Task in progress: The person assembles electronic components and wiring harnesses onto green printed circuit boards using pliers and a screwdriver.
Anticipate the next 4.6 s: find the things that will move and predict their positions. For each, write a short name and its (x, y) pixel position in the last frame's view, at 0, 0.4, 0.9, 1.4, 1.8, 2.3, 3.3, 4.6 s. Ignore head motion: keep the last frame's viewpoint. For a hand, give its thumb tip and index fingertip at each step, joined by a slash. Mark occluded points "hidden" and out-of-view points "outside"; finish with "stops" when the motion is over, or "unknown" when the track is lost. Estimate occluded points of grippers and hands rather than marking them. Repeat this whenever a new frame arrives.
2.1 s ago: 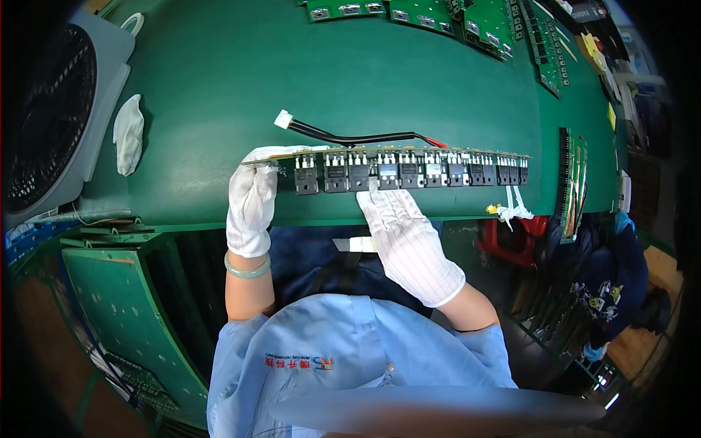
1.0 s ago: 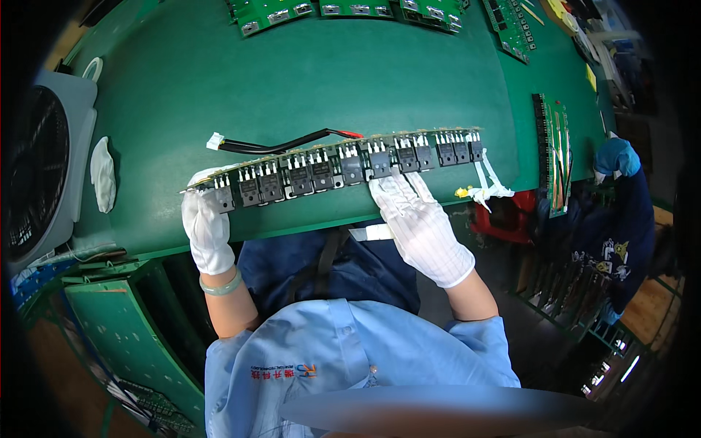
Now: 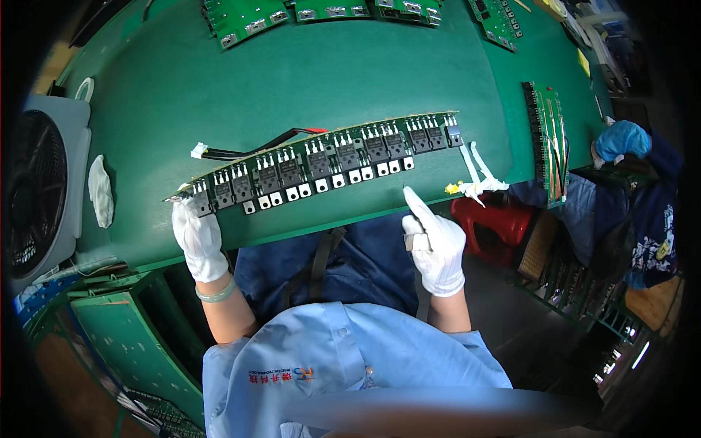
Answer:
green circuit board with transistors and wires: (323, 160) (345, 156) (366, 162) (358, 172) (354, 177) (352, 179) (356, 160) (323, 194)
flat metal hand tool: (416, 241) (402, 210) (372, 232) (357, 241) (355, 243) (355, 244) (339, 252) (386, 208)
left hand: (186, 202)/(190, 177) (248, 205)/(247, 192) (278, 226)/(283, 198) (280, 236)/(286, 201) (276, 238)/(287, 201) (271, 239)/(287, 200) (276, 227)/(267, 208) (214, 240)/(205, 222)
right hand: (410, 222)/(415, 192) (395, 225)/(397, 205) (360, 227)/(367, 214) (348, 236)/(352, 223) (348, 236)/(351, 225) (341, 241)/(346, 228) (344, 260)/(344, 256) (379, 209)/(385, 196)

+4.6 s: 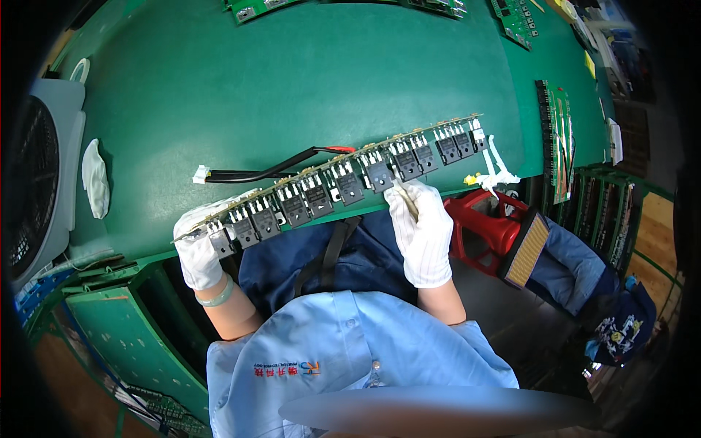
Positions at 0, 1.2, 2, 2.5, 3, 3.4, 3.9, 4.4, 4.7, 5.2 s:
green circuit board with transistors and wires: (337, 181) (334, 173) (342, 171) (335, 162) (297, 131) (210, 129) (296, 169) (314, 184) (353, 123) (353, 146)
flat metal hand tool: (405, 197) (436, 186) (442, 181) (425, 188) (395, 220) (355, 262) (404, 219) (505, 170) (407, 209) (289, 253)
left hand: (220, 229)/(210, 210) (208, 223)/(199, 207) (228, 225)/(221, 201) (228, 219)/(236, 195) (207, 174)/(214, 161) (179, 238)/(174, 211) (354, 297)/(357, 262) (216, 202)/(195, 132) (259, 176)/(272, 143) (250, 203)/(288, 145)
right hand: (398, 198)/(404, 184) (429, 186)/(437, 178) (431, 192)/(442, 179) (419, 197)/(424, 182) (375, 224)/(381, 188) (345, 262)/(335, 236) (372, 225)/(367, 206) (476, 161)/(462, 125) (463, 154)/(468, 138) (302, 239)/(273, 210)

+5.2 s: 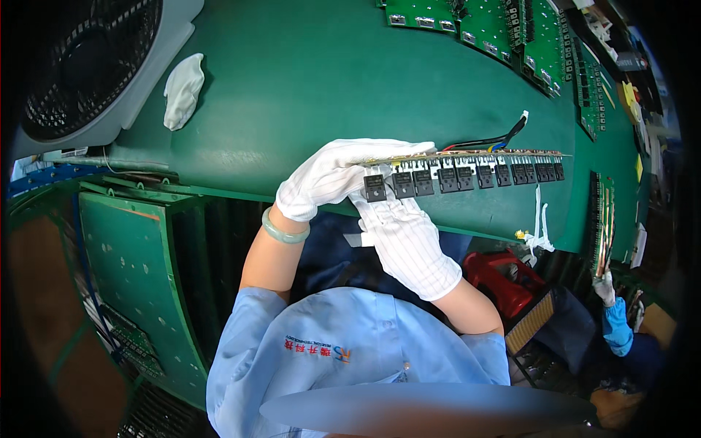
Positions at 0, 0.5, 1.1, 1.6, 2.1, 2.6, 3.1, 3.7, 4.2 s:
green circuit board with transistors and wires: (473, 169) (471, 166) (454, 184) (451, 173) (453, 172) (443, 167) (423, 154) (431, 185) (433, 192)
flat metal hand tool: (359, 239) (387, 239) (399, 255) (407, 253) (429, 245) (450, 239) (482, 232) (489, 237) (470, 229)
left hand: (377, 176)/(414, 146) (377, 170)/(414, 147) (344, 185)/(390, 157) (349, 169)/(389, 147) (336, 168)/(384, 143) (319, 169)/(363, 136) (325, 146)/(328, 130) (330, 181)/(343, 172) (345, 203)/(362, 177)
right hand: (374, 231)/(362, 195) (402, 230)/(389, 195) (417, 248)/(408, 208) (417, 240)/(409, 202) (439, 234)/(434, 198) (461, 225)/(461, 193) (489, 217)/(493, 191) (481, 248)/(494, 228) (464, 221)/(479, 212)

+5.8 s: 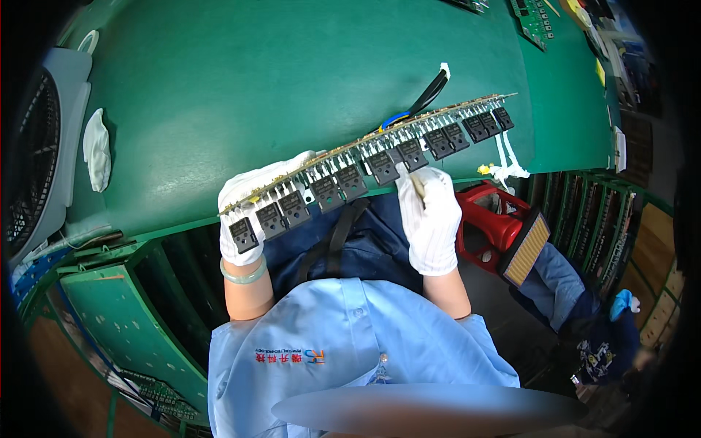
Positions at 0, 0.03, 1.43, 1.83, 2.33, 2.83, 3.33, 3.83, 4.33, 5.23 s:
green circuit board with transistors and wires: hidden hidden (372, 159) (365, 153) (365, 156) (365, 156) (360, 155) (374, 144) (421, 141) (415, 137)
flat metal hand tool: (414, 182) (414, 181) (423, 172) (462, 161) (441, 168) (437, 169) (455, 162) (460, 155) (409, 187) (401, 187)
right hand: (407, 179)/(416, 166) (406, 180)/(414, 167) (415, 184)/(418, 180) (451, 166)/(462, 146) (433, 167)/(441, 158) (431, 169)/(439, 162) (447, 161)/(456, 152) (452, 161)/(458, 149) (400, 184)/(407, 170) (391, 184)/(394, 170)

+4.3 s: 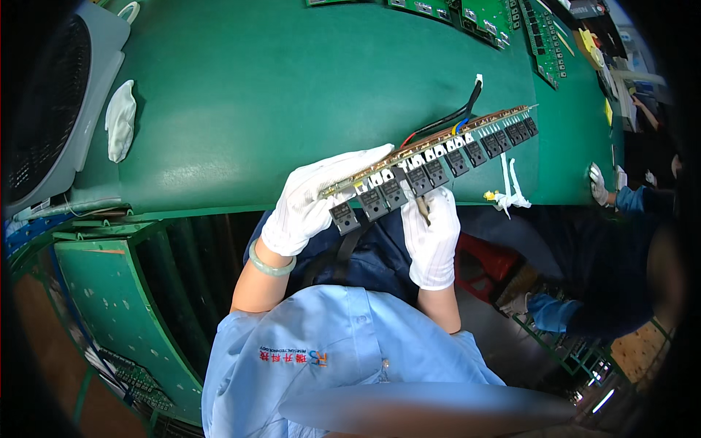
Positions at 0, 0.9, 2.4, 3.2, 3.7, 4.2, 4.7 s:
green circuit board with transistors and wires: (440, 159) (435, 154) (437, 156) (439, 154) (439, 155) (417, 135) (348, 134)
flat metal hand tool: (419, 204) (412, 202) (396, 211) (387, 213) (374, 229) (354, 227) (494, 148)
left hand: (343, 199)/(374, 153) (343, 189)/(372, 150) (340, 189)/(370, 145) (339, 188)/(371, 146) (347, 191)/(374, 147) (340, 172)/(356, 139) (240, 144)/(257, 124)
right hand: (412, 200)/(419, 187) (403, 199)/(408, 186) (387, 205)/(391, 195) (381, 212)/(383, 203) (360, 221)/(364, 213) (365, 236)/(361, 217) (483, 151)/(480, 134)

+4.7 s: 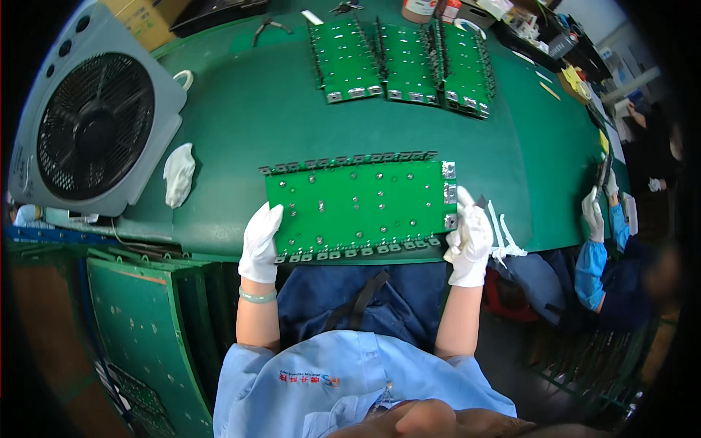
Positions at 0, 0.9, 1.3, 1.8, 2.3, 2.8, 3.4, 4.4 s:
green circuit board with transistors and wires: (359, 205) (359, 215) (354, 223) (355, 224) (354, 225) (353, 222) (355, 225) (357, 218)
flat metal hand tool: (480, 206) (474, 219) (477, 225) (476, 224) (479, 220) (480, 216) (485, 212) (481, 207)
left hand: (277, 209)/(290, 196) (240, 200)/(277, 192) (252, 209)/(266, 200) (234, 210)/(262, 192) (231, 212)/(264, 189) (227, 215)/(267, 194) (245, 216)/(276, 209) (253, 214)/(280, 216)
right hand: (469, 210)/(468, 196) (455, 230)/(450, 219) (452, 232)/(452, 233) (450, 230)/(452, 236) (456, 228)/(453, 220) (456, 221)/(458, 213) (462, 217)/(463, 211) (459, 212)/(456, 205)

